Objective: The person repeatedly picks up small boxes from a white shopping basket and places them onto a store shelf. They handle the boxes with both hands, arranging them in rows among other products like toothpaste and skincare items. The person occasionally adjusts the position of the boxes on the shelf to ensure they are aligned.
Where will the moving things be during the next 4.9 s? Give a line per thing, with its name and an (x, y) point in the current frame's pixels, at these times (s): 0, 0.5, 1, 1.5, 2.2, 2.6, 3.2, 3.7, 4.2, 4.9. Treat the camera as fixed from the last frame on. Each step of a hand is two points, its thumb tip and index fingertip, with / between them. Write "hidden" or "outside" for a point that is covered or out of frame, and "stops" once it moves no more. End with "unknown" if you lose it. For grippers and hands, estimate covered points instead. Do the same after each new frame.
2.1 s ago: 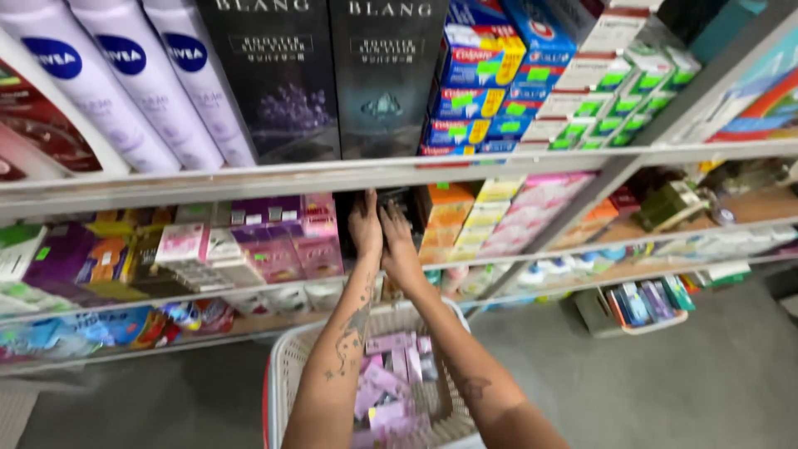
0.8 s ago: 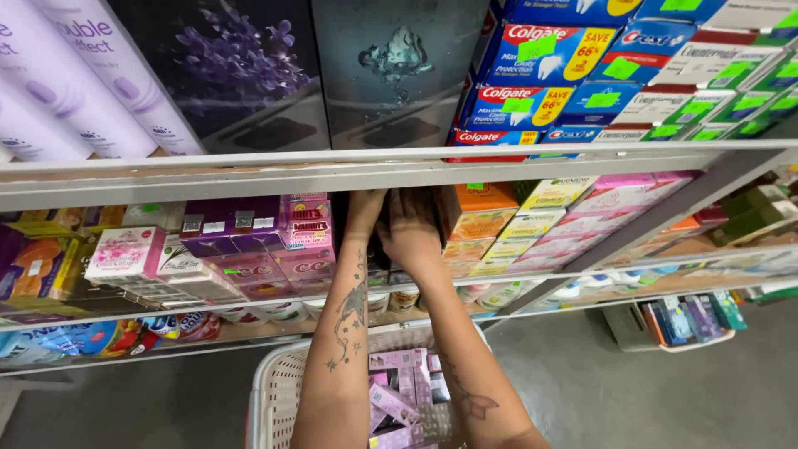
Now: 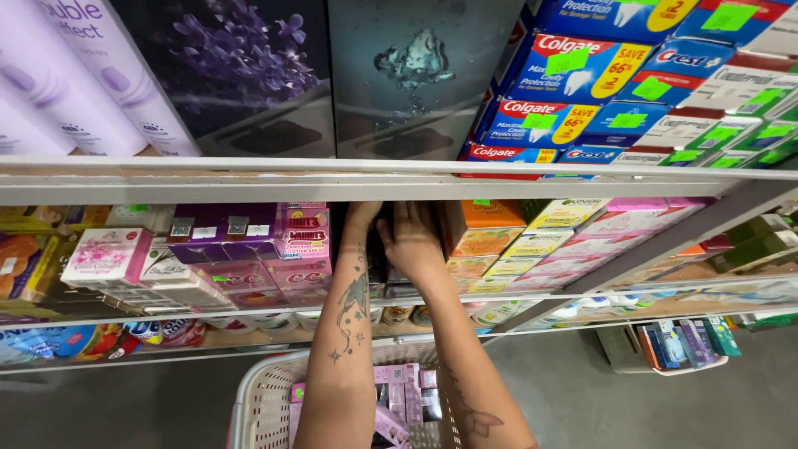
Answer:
black BB cream box: (394, 221) (393, 221) (394, 220) (398, 219) hidden hidden hidden (394, 198) stops
black BB cream box: (430, 405) (430, 405) (430, 405) (430, 405) (430, 405) (377, 359) (386, 381) (315, 448) outside outside
left hand: (389, 173)/(386, 168) (391, 177)/(386, 169) (392, 176)/(390, 169) (369, 183)/(384, 173) (365, 429)/(362, 430) (391, 406)/(385, 391) (385, 412)/(386, 406) (384, 410)/(357, 328) (333, 322)/(386, 313) (361, 340)/(340, 267)
right hand: (381, 226)/(401, 194) (373, 228)/(398, 196) (373, 228)/(398, 192) (376, 231)/(396, 188) (398, 392)/(397, 389) (410, 353)/(401, 362) (422, 368)/(415, 370) (420, 345)/(400, 340) (425, 325)/(418, 292) (429, 292)/(404, 289)

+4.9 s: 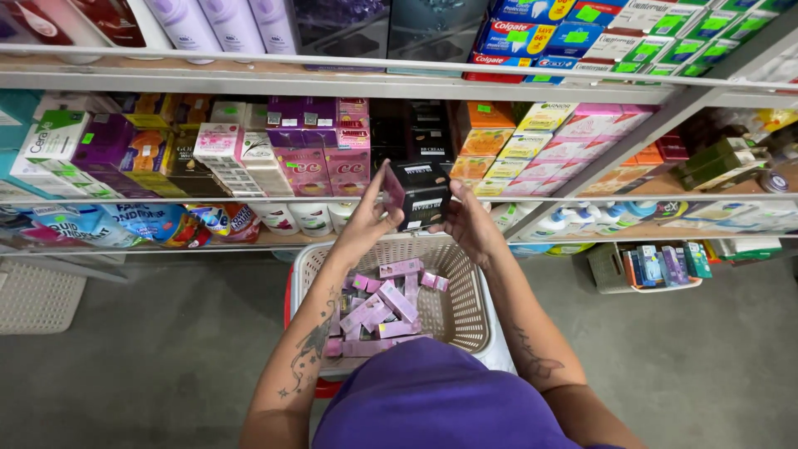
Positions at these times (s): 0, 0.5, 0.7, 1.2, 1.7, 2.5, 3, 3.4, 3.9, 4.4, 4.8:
black BB cream box: (416, 195) (419, 180) (419, 183) (429, 175) (437, 171) (435, 192) (419, 177) (431, 152) (439, 125) (435, 128) (431, 130)
left hand: (403, 213)/(386, 164) (404, 188)/(401, 172) (391, 173)/(413, 190) (437, 214)/(391, 167) (428, 208)/(405, 150) (401, 176)/(422, 193) (405, 194)/(397, 168) (422, 170)/(405, 144) (427, 108)/(424, 102) (425, 112)/(418, 100) (413, 133)/(413, 118)
right hand: (456, 184)/(435, 185) (447, 204)/(445, 183) (444, 206)/(446, 177) (464, 186)/(457, 164) (484, 182)/(453, 174) (470, 160)/(449, 164) (462, 202)/(456, 195) (443, 196)/(454, 174) (420, 161)/(443, 125) (425, 164)/(433, 133) (423, 157)/(436, 132)

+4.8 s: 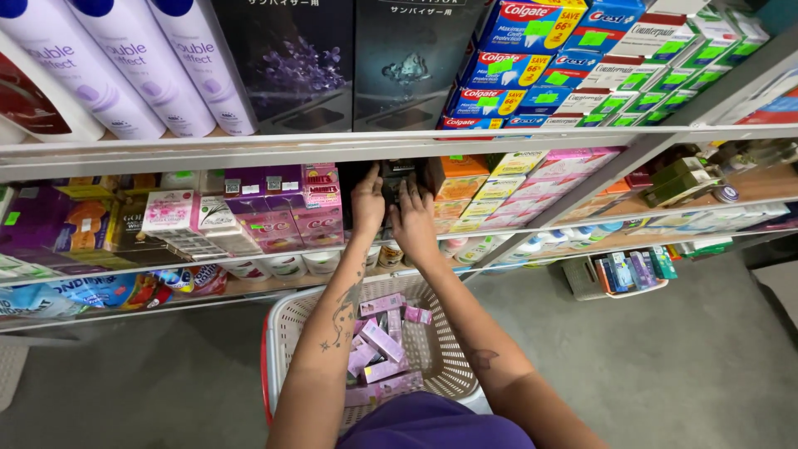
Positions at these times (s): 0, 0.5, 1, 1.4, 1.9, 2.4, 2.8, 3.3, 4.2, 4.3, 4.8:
black box with gold 88: hidden hidden hidden hidden (345, 344) (345, 344) (345, 344) (345, 341) (306, 319) (315, 322) (367, 308)
long pink carton: (380, 340) (380, 340) (380, 340) (380, 340) (392, 326) (399, 324) (430, 312) (417, 322) hidden hidden hidden
long pink carton: (362, 357) (362, 357) (362, 357) (362, 357) (362, 357) (352, 334) (344, 327) (338, 334) (288, 347) hidden hidden
left hand: (380, 180)/(378, 165) (379, 185)/(379, 164) (352, 261)/(345, 243) (343, 367)/(340, 363) (358, 363)/(354, 364) (337, 347)/(334, 343) (339, 344)/(329, 337) (328, 345)/(320, 338) (305, 335)/(325, 325) (301, 330)/(325, 316) (349, 301)/(353, 287)
right hand: (392, 208)/(403, 182) (389, 207)/(404, 176) (399, 263)/(390, 238) (397, 346)/(386, 338) (375, 365)/(387, 349) (362, 339)/(348, 328) (389, 347)/(390, 345) (376, 367)/(360, 364) (340, 340)/(348, 293) (351, 318)/(357, 287) (422, 268)/(387, 306)

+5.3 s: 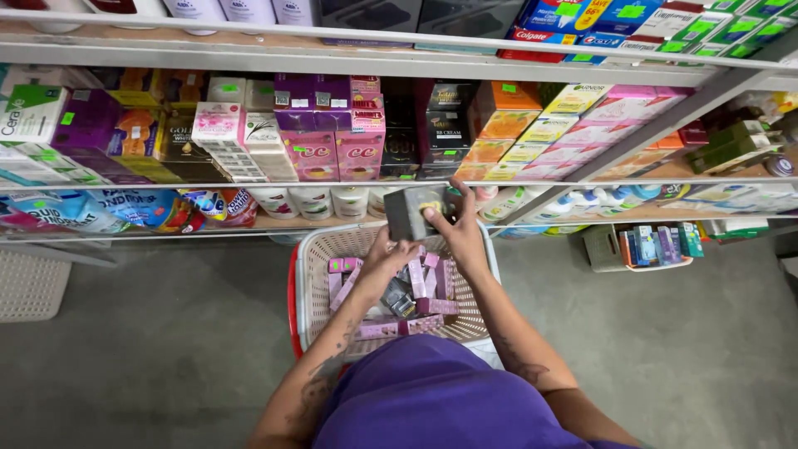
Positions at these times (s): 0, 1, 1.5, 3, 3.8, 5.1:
black box with gold 88: (415, 212) (416, 113) (407, 101) (404, 84) (402, 82) hidden
left hand: (407, 240)/(406, 224) (416, 168)/(412, 139) (416, 170)/(393, 140) (455, 132)/(431, 101) (429, 153)/(420, 121) (359, 305)/(354, 303)
right hand: (431, 210)/(451, 179) (427, 151)/(424, 83) (424, 126)/(416, 71) (415, 89)/(410, 63) (403, 65)/(401, 49) (349, 283)/(333, 275)

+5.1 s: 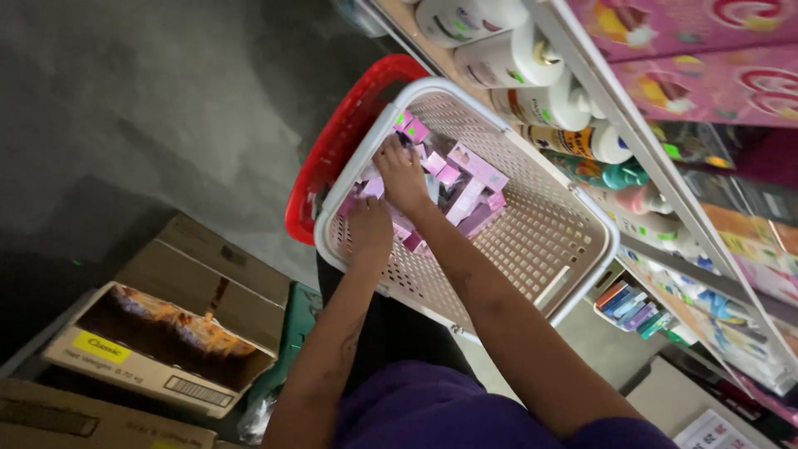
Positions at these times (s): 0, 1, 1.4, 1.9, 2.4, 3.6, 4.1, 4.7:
black BB cream box: hidden hidden hidden (397, 175) (484, 260) (771, 406) (768, 388) outside
left hand: (382, 219)/(377, 210) (417, 198)/(410, 188) (405, 183)/(391, 170) (398, 204)/(398, 200) (481, 328)/(502, 234) outside outside/(736, 328) (797, 444)/outside
right hand: (386, 181)/(375, 155) (389, 156)/(397, 132) (391, 163)/(396, 144) (392, 180)/(417, 146) (582, 240)/(492, 216) outside outside outside

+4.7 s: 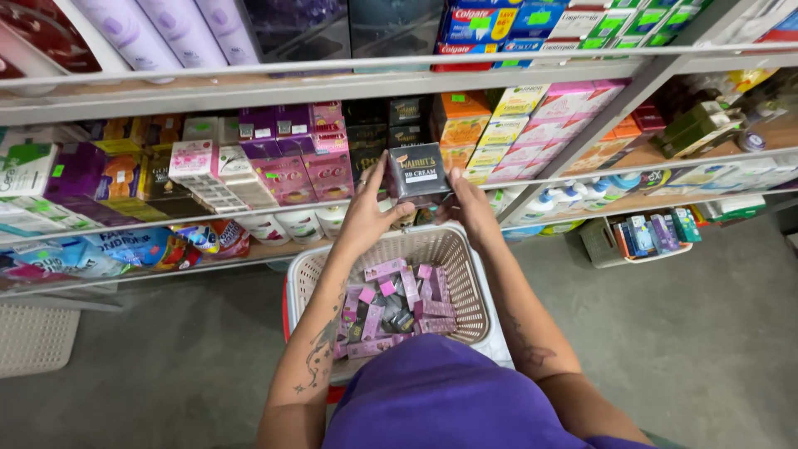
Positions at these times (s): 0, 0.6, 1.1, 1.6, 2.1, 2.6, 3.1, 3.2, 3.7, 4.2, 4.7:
black BB cream box: (418, 172) (419, 132) (419, 121) (411, 122) stops
black box with gold 88: hidden hidden hidden hidden hidden hidden hidden hidden (337, 307) (334, 264) (352, 235)
left hand: (415, 207)/(384, 150) (416, 162)/(385, 118) (410, 155)/(388, 120) (400, 160)/(388, 133) (377, 190)/(364, 163) (360, 336)/(355, 341) (357, 348)/(348, 344) (355, 358)/(350, 345) (346, 348)/(346, 349) (324, 276)/(324, 248) (323, 230)/(375, 236)
right hand: (458, 172)/(438, 186) (429, 172)/(444, 151) (418, 182)/(437, 150) (429, 180)/(439, 148) (413, 213)/(413, 186) (368, 323)/(362, 322) (348, 335)/(346, 316) (345, 333)/(347, 314) (346, 325)/(331, 292) (360, 240)/(365, 200) (394, 237)/(383, 201)

